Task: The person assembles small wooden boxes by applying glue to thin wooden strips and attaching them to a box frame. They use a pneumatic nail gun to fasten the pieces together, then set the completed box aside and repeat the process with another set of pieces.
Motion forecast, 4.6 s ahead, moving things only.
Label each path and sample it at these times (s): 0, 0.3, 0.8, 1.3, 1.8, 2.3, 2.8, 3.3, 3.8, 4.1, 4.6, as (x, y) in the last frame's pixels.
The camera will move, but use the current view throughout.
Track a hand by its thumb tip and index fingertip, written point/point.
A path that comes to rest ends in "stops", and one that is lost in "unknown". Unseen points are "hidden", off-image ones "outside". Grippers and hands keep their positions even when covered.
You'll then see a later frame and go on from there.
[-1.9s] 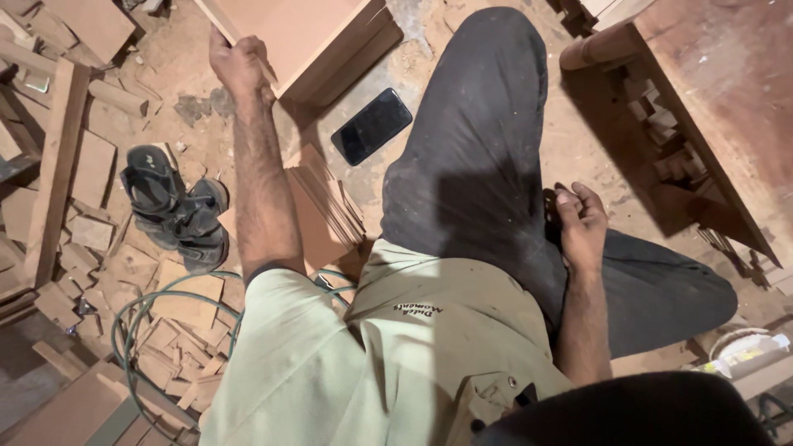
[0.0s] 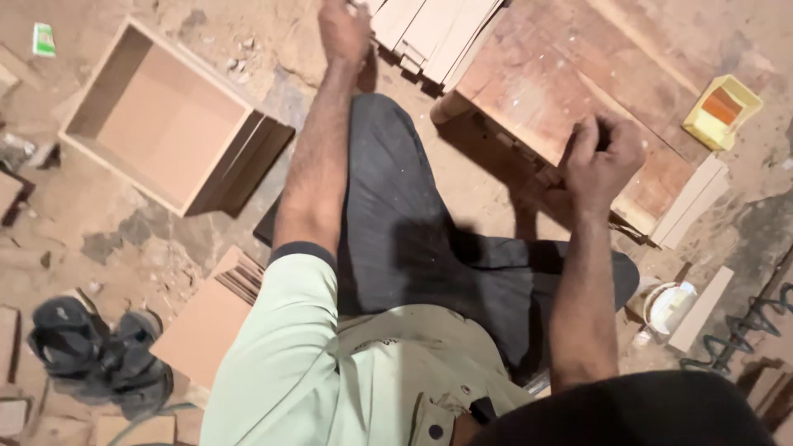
grooved wooden strip: hidden outside outside outside (482, 146) (451, 242) (445, 178) (457, 157) (457, 166) (451, 186) (450, 226)
grooved wooden strip: hidden hidden hidden hidden hidden hidden hidden hidden (515, 200) (546, 283) (518, 236)
left hand: outside outside outside outside (416, 147)/(415, 133) (447, 243)/(456, 232) (439, 167)/(469, 156) (449, 147)/(484, 142) (441, 147)/(486, 144) (440, 170)/(481, 169) (439, 215)/(475, 209)
right hand: (588, 121)/(595, 119) (575, 111)/(585, 107) (566, 108)/(577, 104) (551, 111)/(564, 108) (498, 217)/(512, 193) (472, 250)/(464, 232) (516, 170)/(522, 174) (512, 147)/(521, 155) (525, 210)/(529, 205) (573, 267)/(598, 252) (555, 225)/(576, 198)

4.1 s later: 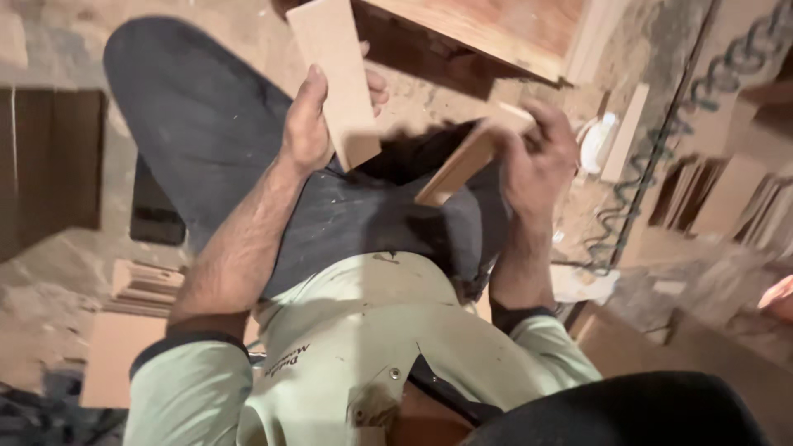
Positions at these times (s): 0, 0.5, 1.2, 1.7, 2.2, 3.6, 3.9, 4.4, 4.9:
grooved wooden strip: (335, 82) (352, 131) (374, 126) (330, 126) (451, 76) (356, 107) (356, 107) (355, 109) (346, 110)
grooved wooden strip: (471, 156) (426, 116) (392, 148) (354, 112) (459, 84) (368, 101) (368, 101) (367, 103) (360, 104)
left hand: (311, 66)/(363, 48) (331, 123)/(373, 101) (267, 183)/(389, 101) (342, 114)/(373, 106) (365, 94)/(346, 45) (312, 95)/(387, 69) (313, 97)/(388, 76) (315, 97)/(377, 51) (335, 110)/(365, 46)
right hand: (493, 129)/(514, 102) (460, 89)/(474, 46) (446, 135)/(456, 112) (377, 184)/(392, 137) (436, 145)/(431, 123) (377, 181)/(378, 153) stops

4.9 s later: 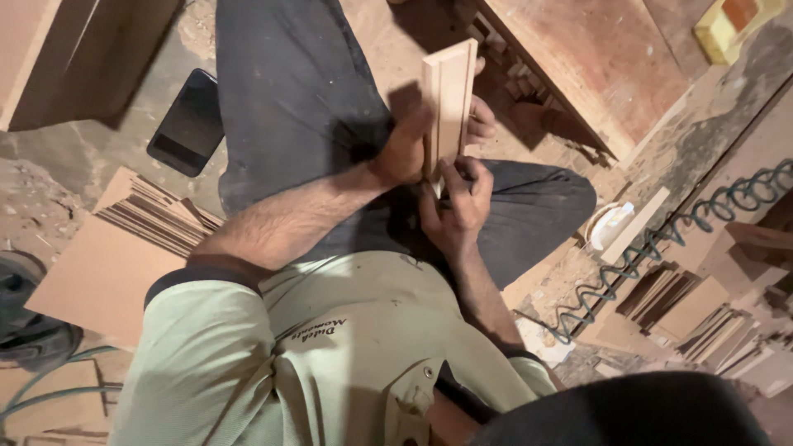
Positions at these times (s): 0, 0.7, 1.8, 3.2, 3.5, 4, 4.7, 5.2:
grooved wooden strip: (437, 114) (414, 123) (418, 145) (417, 143) (419, 143) (432, 147) (477, 157) (484, 160)
grooved wooden strip: (452, 114) (402, 126) (405, 144) (405, 141) (407, 142) (418, 144) (479, 164) (486, 166)
flat glue spreader stick: hidden hidden hidden (583, 243) (577, 247) (579, 256) (510, 192) (519, 173)
left hand: (439, 111)/(476, 67) (413, 132)/(436, 100) (419, 141)/(439, 120) (420, 139)/(436, 118) (420, 142)/(439, 120) (431, 152)/(450, 123) (452, 176)/(497, 133) (453, 179)/(503, 132)
right hand: (426, 184)/(444, 161) (512, 207)/(535, 198) (588, 229)/(588, 228) (586, 246)/(588, 240) (578, 255)/(583, 248) (573, 262)/(577, 258) (523, 223)/(530, 212) (523, 226)/(532, 199)

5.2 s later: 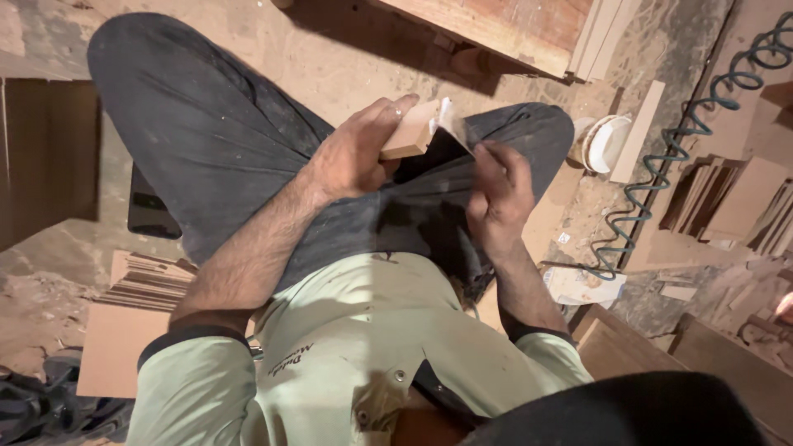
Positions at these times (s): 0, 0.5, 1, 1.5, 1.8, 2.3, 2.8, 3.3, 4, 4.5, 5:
grooved wooden strip: (409, 129) (407, 127) (411, 128) (412, 123) (380, 107) outside (327, 6) (340, 9) (347, 14) hidden hidden
grooved wooden strip: (414, 135) (412, 133) (416, 134) (417, 129) (386, 113) (315, 17) (319, 29) (331, 31) (340, 33) (305, 48) (347, 42)
flat glue spreader stick: (455, 129) (437, 161) (462, 115) (456, 124) (476, 88) (435, 69) (405, 120) (412, 120) (399, 113) (624, 88) hidden
left hand: (389, 160)/(413, 93) (386, 159)/(407, 92) (389, 159)/(411, 94) (383, 159)/(408, 98) (378, 135)/(396, 76) outside outside outside outside (270, 15)/outside (330, 30)/outside
right hand: (482, 183)/(475, 152) (480, 194)/(468, 171) (487, 176)/(475, 136) (483, 177)/(472, 145) (483, 148)/(483, 122) (427, 123)/(438, 90) (434, 158)/(432, 137) (439, 151)/(444, 131) (420, 152)/(421, 135) (596, 132)/(610, 118) (616, 125)/(626, 112)

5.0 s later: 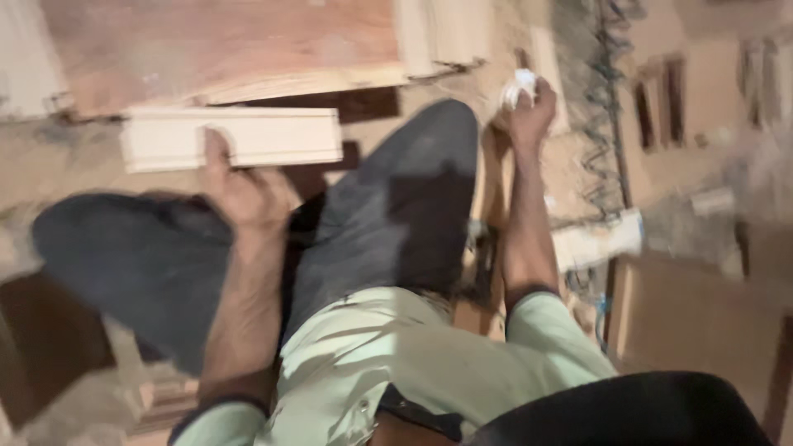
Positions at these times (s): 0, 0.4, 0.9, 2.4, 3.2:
grooved wooden strip: (233, 139) (246, 114) (233, 34) hidden hidden
thin wooden panel: outside outside outside (200, 443) outside
left hand: (211, 137)/(210, 100) (245, 114)/(242, 82) (309, 104)/(305, 82) (171, 403)/(153, 411) outside
right hand: (521, 84)/(523, 69) (310, 146)/(283, 90) (310, 49)/(288, 9) (337, 172)/(329, 153) (328, 170)/(323, 155)

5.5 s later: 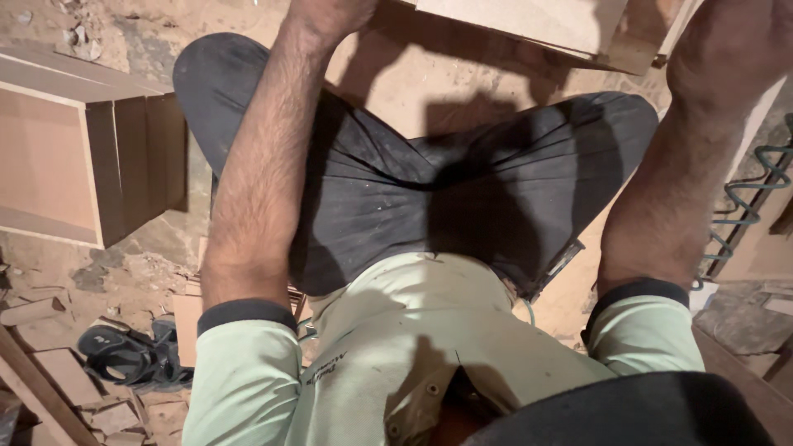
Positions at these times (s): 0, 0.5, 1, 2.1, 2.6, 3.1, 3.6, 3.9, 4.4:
plain wooden strip: hidden hidden hidden outside (699, 14) (664, 41) (710, 38) (734, 11) (687, 1)

